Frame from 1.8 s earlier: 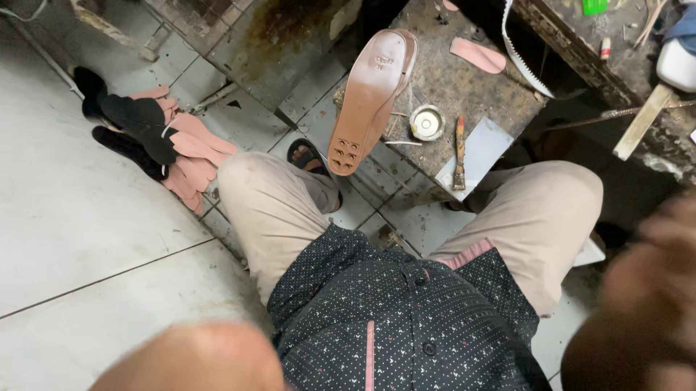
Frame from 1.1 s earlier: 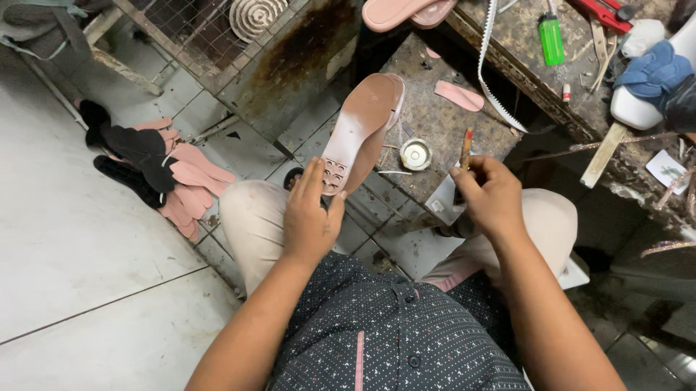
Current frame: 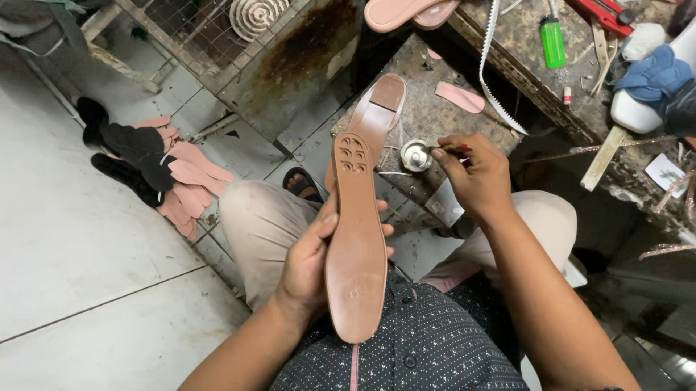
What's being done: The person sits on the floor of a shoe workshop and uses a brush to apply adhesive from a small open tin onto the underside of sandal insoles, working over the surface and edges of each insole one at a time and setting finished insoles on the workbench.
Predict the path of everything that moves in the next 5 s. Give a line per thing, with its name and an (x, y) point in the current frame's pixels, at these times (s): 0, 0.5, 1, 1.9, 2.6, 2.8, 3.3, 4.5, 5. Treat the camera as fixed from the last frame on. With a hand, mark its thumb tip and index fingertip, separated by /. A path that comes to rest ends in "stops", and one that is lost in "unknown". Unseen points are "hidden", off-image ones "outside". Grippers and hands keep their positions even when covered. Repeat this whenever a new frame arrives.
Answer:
brown sandal sole with perforated heel: (357, 239) (343, 204) (373, 206) (380, 218) (381, 222) (381, 223) (381, 222) (379, 216) (383, 216)
glue brush with red-tipped wooden handle: (446, 150) (468, 155) (473, 162) (471, 174) (474, 202) (473, 201) (463, 202) (439, 230) (452, 214)
left hand: (328, 214)/(357, 182) (304, 198)/(351, 162) (347, 212)/(377, 155) (344, 215)/(391, 166) (344, 215)/(396, 171) (346, 218)/(396, 174) (349, 216)/(394, 173) (343, 209)/(388, 166) (347, 208)/(391, 166)
right hand: (436, 155)/(442, 145) (461, 152)/(458, 153) (453, 170)/(451, 151) (423, 188)/(436, 171) (430, 214)/(433, 191) (430, 213)/(433, 190) (423, 219)/(425, 196) (407, 234)/(416, 212) (413, 228)/(421, 205)

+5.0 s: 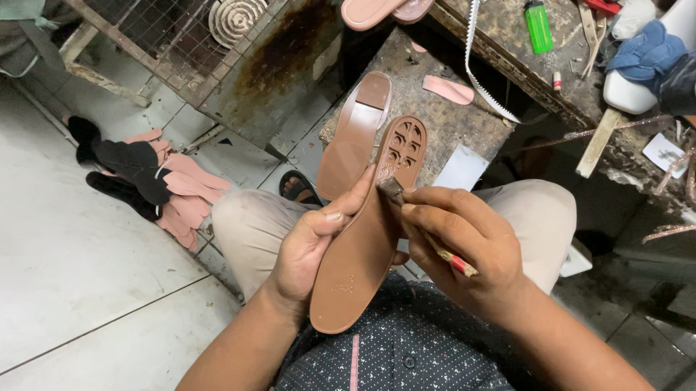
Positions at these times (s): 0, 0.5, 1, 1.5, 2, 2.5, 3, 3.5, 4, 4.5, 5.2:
brown sandal sole with perforated heel: (370, 225) (369, 219) (365, 229) (353, 216) (337, 209) (337, 190) (360, 193) (377, 198) (381, 200) (380, 196) (381, 192)
glue brush with red-tipped wooden handle: (427, 230) (415, 250) (429, 216) (442, 201) (428, 156) (430, 152) (474, 186) (437, 218) (453, 204) (428, 230) (399, 271)
left hand: (336, 216)/(380, 168) (339, 215)/(380, 164) (332, 222)/(379, 174) (327, 211)/(360, 168) (301, 207)/(333, 166) (292, 196)/(338, 171) (306, 198)/(351, 169) (324, 209)/(376, 176) (328, 211)/(377, 179) (329, 211)/(376, 177) (330, 204)/(373, 172)
right hand: (404, 231)/(410, 208) (397, 255)/(395, 230) (411, 225)/(410, 200) (421, 198)/(424, 182) (415, 156)/(422, 147) (419, 155)/(425, 145) (464, 193)/(459, 177) (418, 227)/(418, 203) (436, 209)/(438, 186) (410, 232)/(412, 209) (381, 278)/(381, 254)

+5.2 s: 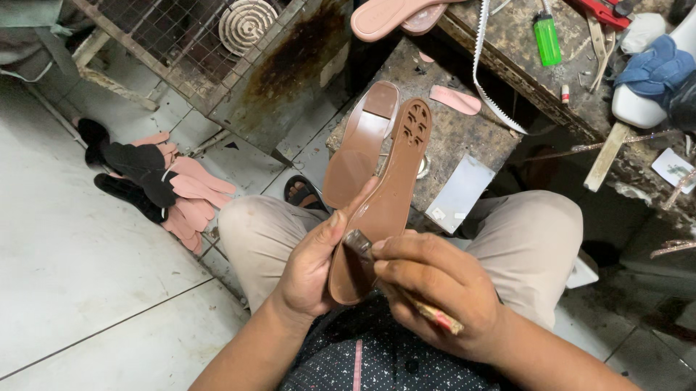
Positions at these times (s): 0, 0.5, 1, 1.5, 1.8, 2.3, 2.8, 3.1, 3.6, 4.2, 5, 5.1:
brown sandal sole with perforated heel: (387, 202) (389, 202) (393, 202) (394, 202) (394, 200) (397, 202) (394, 200) (397, 201) (393, 200) (337, 199) (321, 202) (317, 214)
glue brush with red-tipped wooden handle: (405, 283) (442, 216) (422, 257) (411, 256) (401, 270) (407, 266) (401, 280) (412, 266) (396, 289) (455, 169) (437, 166) (440, 163)
left hand: (336, 214)/(379, 182) (339, 208)/(385, 183) (343, 199)/(389, 178) (346, 199)/(389, 180) (345, 197)/(390, 180) (349, 198)/(393, 181) (348, 195)/(392, 179) (353, 197)/(396, 181) (348, 193)/(391, 177) (292, 193)/(334, 181) (316, 256)/(284, 177) (293, 264)/(282, 179)
right hand: (386, 290)/(387, 266) (423, 217)/(432, 199) (393, 254)/(403, 235) (390, 258)/(394, 232) (381, 271)/(383, 246) (389, 268)/(389, 242) (380, 278)/(381, 256) (393, 268)/(392, 244) (376, 290)/(376, 270) (437, 180)/(443, 167) (425, 164)/(431, 156) (430, 168)/(436, 160)

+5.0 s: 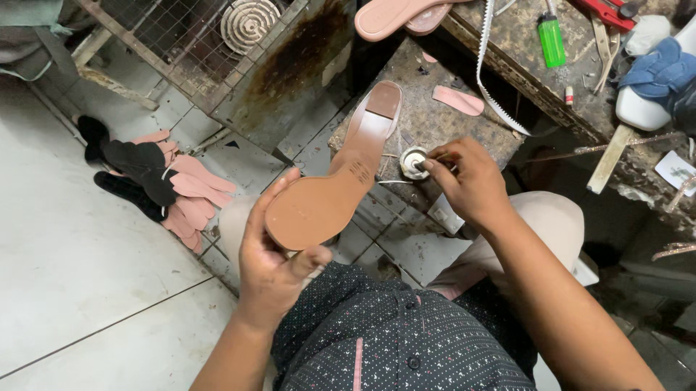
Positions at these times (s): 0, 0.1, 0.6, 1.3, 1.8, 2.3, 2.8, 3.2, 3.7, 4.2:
brown sandal sole with perforated heel: (324, 202) (321, 214) (388, 251) (391, 255) (389, 256) (389, 257) (383, 254) (384, 257) (380, 250) (393, 251)
glue brush with red-tipped wooden handle: (439, 166) (443, 164) (489, 194) (436, 266) (432, 270) (429, 268) (418, 277) (421, 264) (414, 284) (445, 234)
left hand: (319, 257)/(287, 177) (296, 264)/(285, 179) (321, 264)/(352, 189) (358, 288)/(375, 199) (363, 291)/(378, 201) (366, 291)/(379, 201) (362, 286)/(375, 197) (363, 287)/(374, 195) (362, 283)/(375, 194) (367, 290)/(366, 193)
right hand: (428, 165)/(433, 156) (433, 168)/(438, 160) (472, 204)/(470, 185) (406, 260)/(420, 240) (403, 264)/(418, 244) (399, 263)/(414, 241) (389, 271)/(399, 249) (394, 259)/(402, 237) (388, 281)/(395, 258) (417, 236)/(430, 219)

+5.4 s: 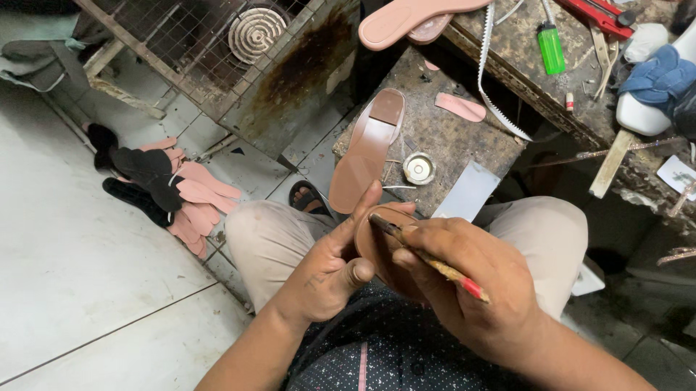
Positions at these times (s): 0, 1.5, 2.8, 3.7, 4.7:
brown sandal sole with perforated heel: (394, 258) (382, 247) (382, 248) (316, 242) (345, 269)
glue brush with red-tipped wooden handle: (428, 257) (427, 210) (436, 213) (436, 167) (440, 230)
left hand: (361, 270)/(382, 184) (339, 176)/(377, 173) (328, 173)/(368, 126) (272, 233)/(310, 194) (300, 264)/(344, 217)
right hand: (399, 258)/(411, 235) (397, 208)/(415, 182) (399, 218)/(413, 193) (424, 165)/(430, 156) (421, 228)/(425, 208)

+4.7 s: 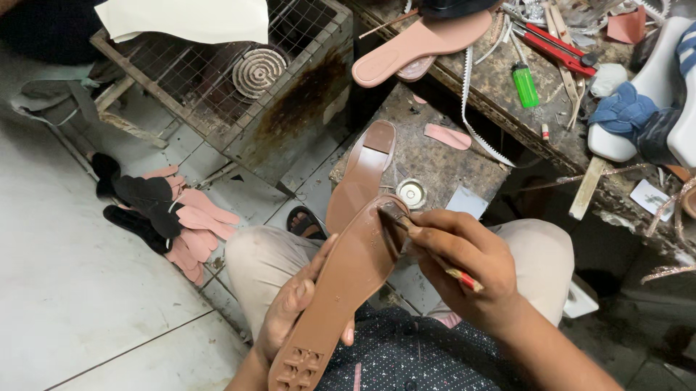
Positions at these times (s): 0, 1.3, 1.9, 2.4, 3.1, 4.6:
brown sandal sole with perforated heel: (341, 291) (339, 296) (337, 292) (344, 291) (341, 291) (334, 259)
glue brush with red-tipped wooden handle: (431, 251) (423, 259) (415, 269) (434, 240) (403, 269) (462, 199)
left hand: (298, 286)/(340, 240) (309, 295)/(342, 252) (308, 286)/(341, 244) (314, 286)/(350, 241) (320, 284)/(352, 242) (288, 276)/(316, 231)
right hand: (413, 249)/(416, 230) (407, 256)/(410, 235) (391, 267)/(401, 250) (409, 240)/(421, 226) (381, 271)/(384, 249) (450, 197)/(453, 194)

